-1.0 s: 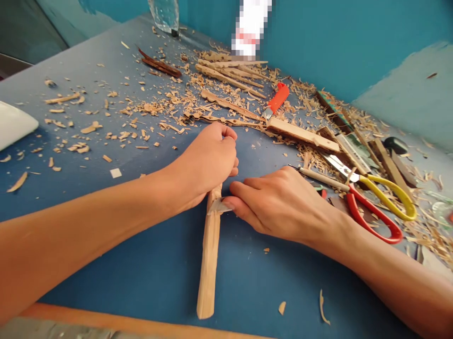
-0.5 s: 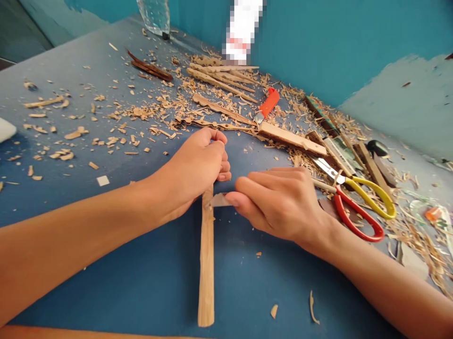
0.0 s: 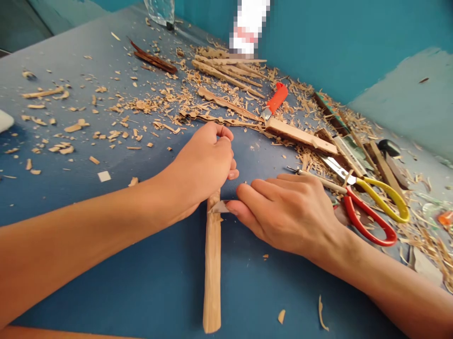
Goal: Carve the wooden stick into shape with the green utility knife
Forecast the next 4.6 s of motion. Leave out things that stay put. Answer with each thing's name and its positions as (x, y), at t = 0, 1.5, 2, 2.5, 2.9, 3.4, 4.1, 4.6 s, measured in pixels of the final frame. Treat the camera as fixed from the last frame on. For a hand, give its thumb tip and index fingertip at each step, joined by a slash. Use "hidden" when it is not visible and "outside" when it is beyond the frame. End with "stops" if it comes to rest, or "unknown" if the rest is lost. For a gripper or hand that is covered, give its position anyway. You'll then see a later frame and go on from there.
wooden stick with black markings: (213, 254) (214, 253) (213, 253) (212, 253) (212, 253) (212, 248) (234, 214) (237, 210)
green utility knife: (223, 206) (219, 207) (225, 213) (224, 206) (221, 206) (226, 212) (259, 193) (273, 179)
left hand: (226, 151)/(233, 138) (225, 148)/(233, 140) (230, 149)/(233, 138) (223, 151)/(232, 135) (225, 151)/(232, 135) (231, 152)/(234, 136) (233, 117)/(225, 56) (224, 130)/(199, 71)
right hand: (226, 204)/(252, 212) (225, 204)/(253, 209) (223, 205)/(244, 212) (222, 202)/(255, 212) (222, 204)/(256, 212) (224, 204)/(249, 212) (236, 201)/(257, 217) (262, 182)/(266, 183)

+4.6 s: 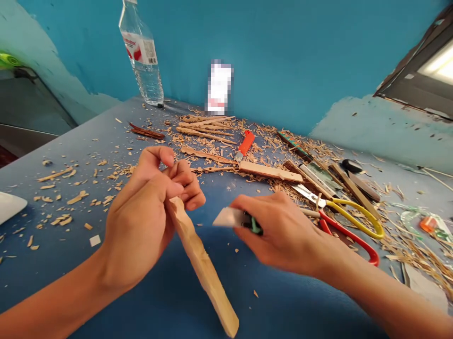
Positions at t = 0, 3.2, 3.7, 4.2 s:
wooden stick with black markings: (202, 264) (256, 253) hidden hidden
green utility knife: (246, 220) outside outside (278, 318)
left hand: (191, 198)/(171, 167) outside/(244, 264) unknown
right hand: (238, 224)/(241, 225) (324, 320)/(306, 318) (289, 330)/(266, 308) (286, 316)/(274, 299)

